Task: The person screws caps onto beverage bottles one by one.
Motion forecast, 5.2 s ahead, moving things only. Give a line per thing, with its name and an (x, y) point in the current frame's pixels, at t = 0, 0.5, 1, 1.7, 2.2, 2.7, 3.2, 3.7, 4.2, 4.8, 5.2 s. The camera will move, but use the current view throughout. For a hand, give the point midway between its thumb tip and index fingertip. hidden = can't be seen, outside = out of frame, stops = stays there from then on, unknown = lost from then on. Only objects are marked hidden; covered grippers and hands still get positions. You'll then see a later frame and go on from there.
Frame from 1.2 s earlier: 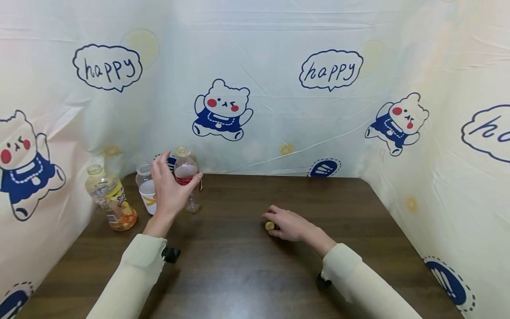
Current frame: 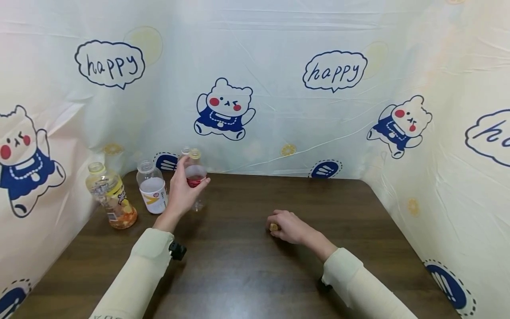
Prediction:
clear cola bottle with red label: (196, 181) (204, 184) (215, 188) (228, 194) (232, 200) stops
golden yellow bottle cap: (273, 227) (274, 222) (275, 207) (272, 188) (264, 183) (258, 185) stops
left hand: (191, 167) (201, 171) (215, 179) (227, 192) (232, 198) stops
right hand: (261, 232) (262, 225) (265, 210) (263, 190) (256, 185) (250, 188) (249, 188) (247, 184) stops

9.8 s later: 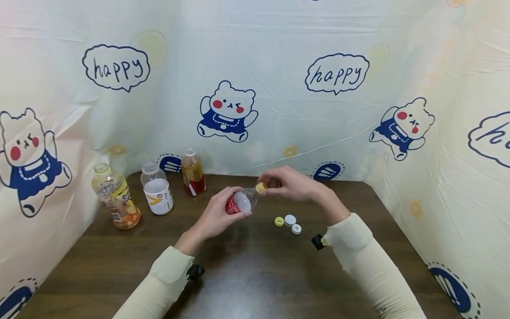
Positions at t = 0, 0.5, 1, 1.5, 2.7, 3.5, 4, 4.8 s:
clear cola bottle with red label: (239, 202) (239, 202) (240, 202) (238, 202) (239, 197) (240, 178) (246, 170) (247, 166)
golden yellow bottle cap: (261, 188) (262, 187) (261, 186) (260, 186) (260, 180) (247, 152) (246, 143) (249, 138)
left hand: (239, 202) (240, 202) (240, 201) (239, 201) (240, 195) (239, 169) (240, 159) (237, 152)
right hand: (252, 192) (251, 185) (252, 190) (250, 188) (254, 182) (279, 204) (285, 219) (286, 227)

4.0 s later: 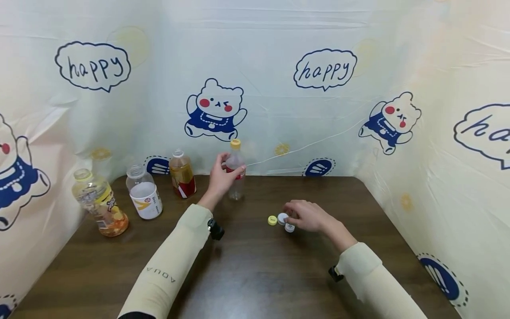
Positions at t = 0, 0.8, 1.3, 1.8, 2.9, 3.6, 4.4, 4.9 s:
amber tea bottle with dark red label: (182, 175) (182, 175) (182, 175) (182, 175) (183, 174) (191, 179) (202, 190) (204, 192)
small white bottle cap: (289, 228) (289, 226) (289, 226) (289, 226) (288, 225) (286, 219) (280, 208) (275, 204)
left hand: (230, 159) (226, 152) (192, 160) (174, 162) (172, 164) (183, 168) (197, 179) (200, 183)
right hand: (277, 218) (279, 226) (278, 227) (278, 228) (278, 229) (276, 221) (270, 210) (265, 206)

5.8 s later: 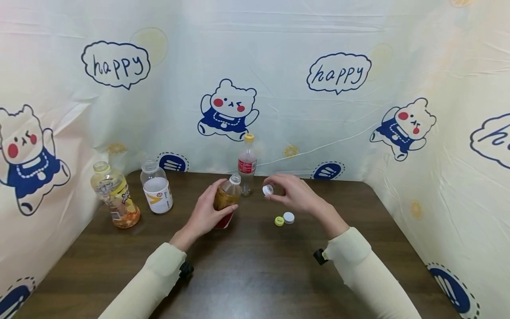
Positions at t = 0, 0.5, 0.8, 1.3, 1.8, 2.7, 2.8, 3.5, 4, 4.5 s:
amber tea bottle with dark red label: (227, 201) (233, 205) (237, 208) (240, 210) stops
small white bottle cap: (268, 190) (263, 185) (259, 183) (253, 188) stops
left hand: (224, 192) (230, 198) (236, 199) (239, 202) stops
right hand: (257, 193) (251, 188) (248, 185) (243, 190) (245, 192) (244, 192) (244, 194) (245, 187) (249, 193) (245, 193)

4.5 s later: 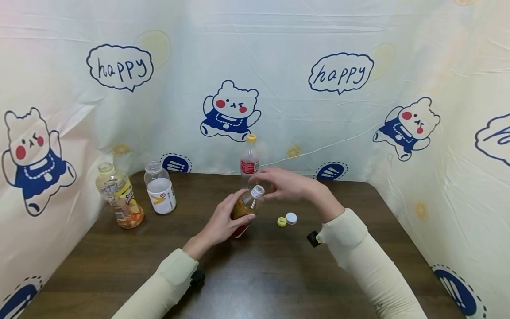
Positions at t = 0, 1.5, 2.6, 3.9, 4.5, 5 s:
amber tea bottle with dark red label: (244, 212) (244, 212) (243, 212) (243, 212) (243, 207) (238, 197)
small white bottle cap: (257, 191) (257, 192) (257, 193) (256, 193) (254, 188) (244, 176)
left hand: (244, 203) (244, 204) (244, 204) (243, 204) (242, 199) (234, 187)
right hand: (247, 193) (250, 196) (246, 196) (245, 197) (250, 193) (266, 196)

